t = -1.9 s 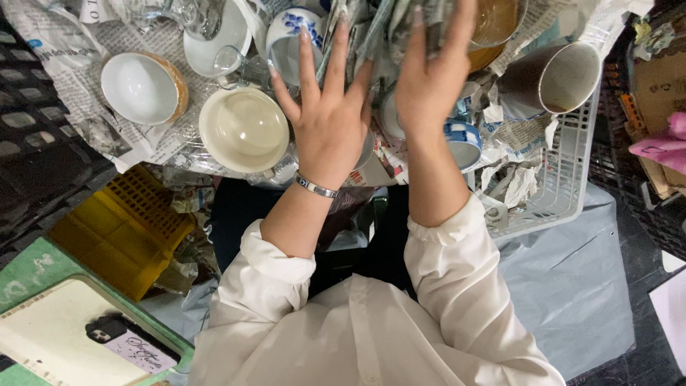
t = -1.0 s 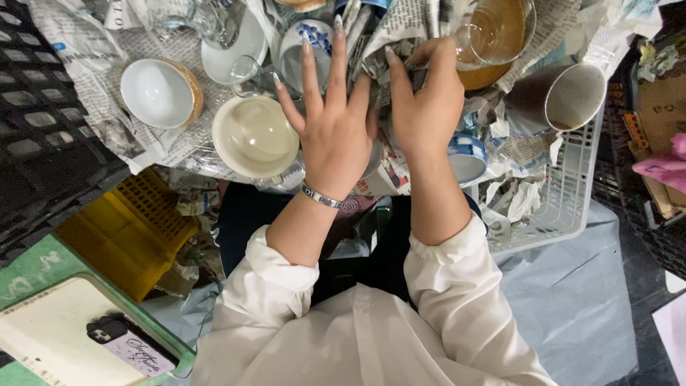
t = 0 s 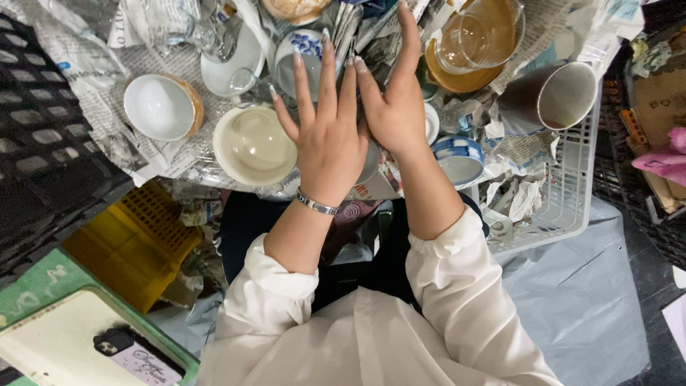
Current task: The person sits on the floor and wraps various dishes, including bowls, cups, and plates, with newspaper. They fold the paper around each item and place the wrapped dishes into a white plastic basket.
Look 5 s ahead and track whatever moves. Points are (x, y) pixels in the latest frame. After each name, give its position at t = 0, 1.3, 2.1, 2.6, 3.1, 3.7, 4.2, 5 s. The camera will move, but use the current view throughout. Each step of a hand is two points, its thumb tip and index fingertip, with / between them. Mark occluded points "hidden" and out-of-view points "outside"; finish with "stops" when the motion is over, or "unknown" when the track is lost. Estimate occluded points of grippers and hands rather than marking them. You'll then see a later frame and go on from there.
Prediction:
folded newspaper sheet: (386, 45) (383, 29) stops
large newspaper sheet with blue panels and yellow photo: hidden hidden hidden (350, 91) (343, 91) (352, 116) (348, 87) (339, 85)
left hand: (362, 111)/(353, 67) (362, 123)/(351, 72) (342, 121)/(344, 79) (298, 135)/(320, 56) (320, 141)/(308, 60) (286, 116)/(324, 79) (281, 119)/(292, 60) (260, 108)/(292, 80)
right hand: (361, 68)/(406, 18) (416, 122)/(465, 73) unknown

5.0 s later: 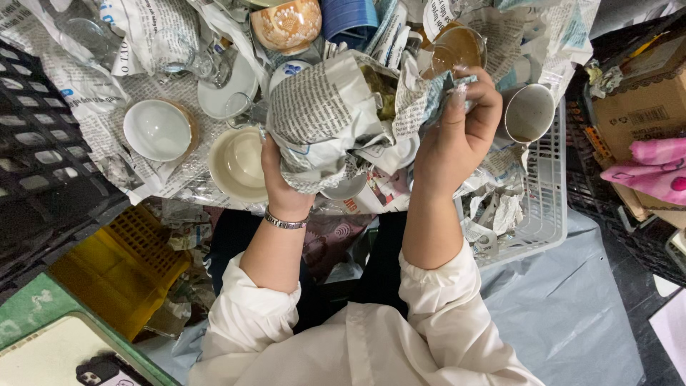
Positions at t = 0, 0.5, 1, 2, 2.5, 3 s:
large newspaper sheet with blue panels and yellow photo: (338, 113) (335, 100) (347, 110) (322, 100) (334, 92) (321, 74)
small blue ceramic cup: hidden hidden hidden hidden (343, 162) (374, 151)
left hand: (265, 136)/(292, 109) (259, 136)/(287, 108) (302, 143)/(297, 100) (267, 141)/(281, 120) (264, 140)/(291, 116) (262, 136)/(270, 112)
right hand: (455, 95)/(459, 97) (346, 166)/(360, 137) (341, 146)/(343, 114) (370, 145)/(387, 110) (328, 183)/(364, 146) (388, 187)/(381, 166)

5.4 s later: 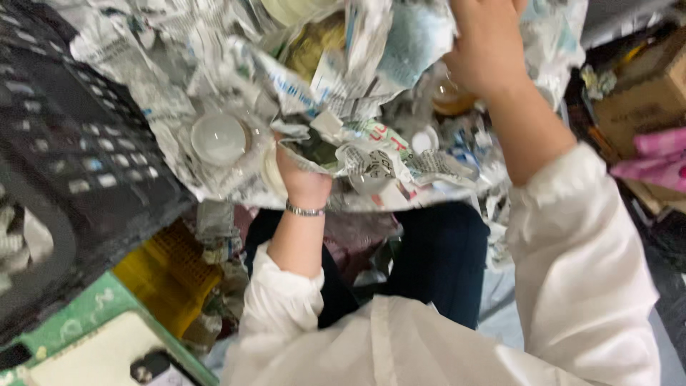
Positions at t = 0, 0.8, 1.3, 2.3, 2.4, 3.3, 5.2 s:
large newspaper sheet with blue panels and yellow photo: (338, 70) (443, 273) (478, 272) (630, 343) (632, 362) (418, 282) (432, 311)
newspaper piece with green advert: (359, 155) (477, 375) (464, 344) (450, 318) (454, 318) outside outside
left hand: (286, 133)/(304, 120) (445, 349)/(449, 336) (442, 315)/(448, 288) (438, 331)/(440, 312) (451, 339)/(446, 307) (396, 287)/(395, 263) (441, 261)/(434, 258)

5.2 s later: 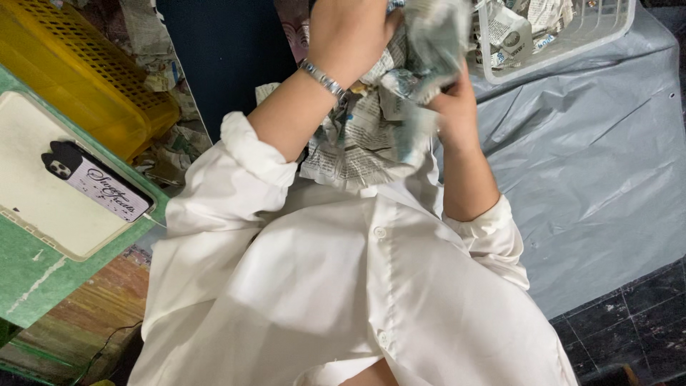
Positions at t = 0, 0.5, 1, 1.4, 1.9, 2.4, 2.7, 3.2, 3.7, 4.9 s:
large newspaper sheet with blue panels and yellow photo: (386, 102) (389, 59) (399, 84) (399, 74) (400, 72) (401, 69) (413, 75) (399, 80) (395, 83) (388, 82)
left hand: (399, 12)/(389, 5) (398, 115)/(420, 90) (398, 99)/(404, 42) (404, 107)/(409, 44) (419, 79)/(410, 23) (406, 87)/(409, 37) (421, 141)/(423, 68) (413, 151)/(426, 87) (412, 147)/(420, 88) (410, 151)/(419, 93)
right hand: (421, 91)/(434, 51) (434, 69)/(443, 46) (448, 72)/(444, 62) (437, 99)/(437, 82) (414, 151)/(417, 123) (436, 94)/(464, 55) (498, 36)/(495, 27) (522, 50)/(529, 29) (449, 96)/(459, 67) outside

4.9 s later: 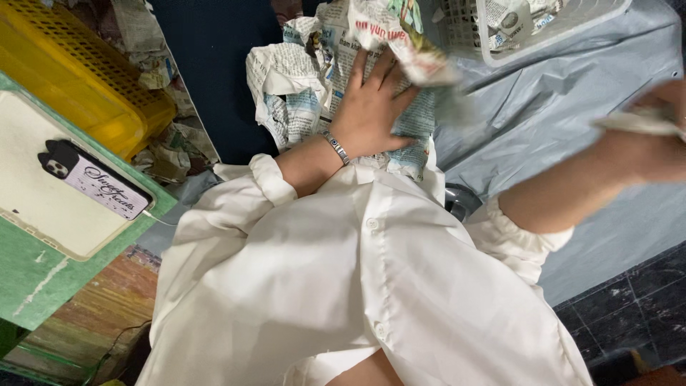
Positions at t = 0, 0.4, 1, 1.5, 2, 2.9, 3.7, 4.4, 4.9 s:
large newspaper sheet with blue panels and yellow photo: (386, 75) (381, 64) (355, 97) (343, 97) (371, 105) (401, 102) (401, 45) (384, 48) (396, 39)
torn newspaper piece with blue patch: (284, 91) (284, 91) (272, 44) (128, 90) (303, 80) outside hidden hidden hidden
small torn newspaper scrap: (641, 124) (393, 144) (307, 29) hidden hidden hidden hidden hidden hidden
left hand: (410, 143)/(417, 85) (409, 135)/(412, 90) (306, 88)/(263, 23) (68, 79)/(70, 67) (352, 84)/(385, 31) (400, 126)/(407, 91) (420, 72)/outside (401, 124)/(417, 77) (427, 99)/(416, 43)
right hand: outside (415, 148)/(398, 117) (383, 73)/(371, 55) (382, 72)/(368, 54) (406, 63)/(398, 32) outside (448, 75)/(494, 14) (479, 27)/(448, 31) outside

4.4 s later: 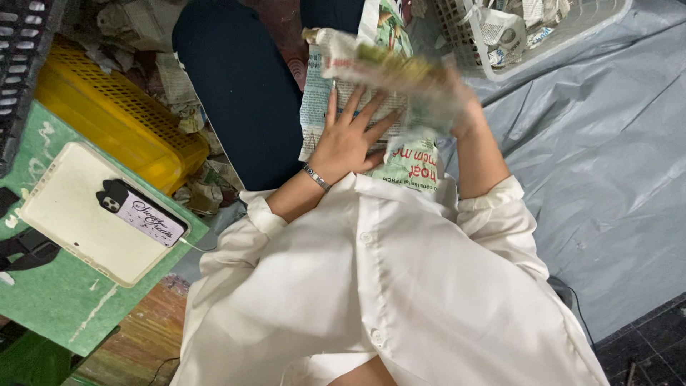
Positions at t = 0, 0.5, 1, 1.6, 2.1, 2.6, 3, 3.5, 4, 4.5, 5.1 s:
large newspaper sheet with blue panels and yellow photo: (364, 91) (370, 86) (358, 76) (371, 90) (384, 95) (365, 92) (350, 87) (358, 101) (377, 89) (352, 96) (356, 102)
left hand: (385, 157)/(393, 115) (402, 135)/(386, 88) (407, 115)/(393, 74) (342, 102)/(331, 76) (339, 92)/(329, 98) (326, 111)/(298, 62) (380, 133)/(387, 96) (394, 163)/(399, 99) (397, 99)/(388, 37) (393, 111)/(374, 44) (311, 133)/(345, 117)
right hand: (451, 64)/(425, 69) (420, 40)/(428, 28) (398, 164)/(402, 146) (402, 68)/(429, 14) (432, 25)/(433, 20) (428, 0)/outside (389, 48)/(374, 33) unknown

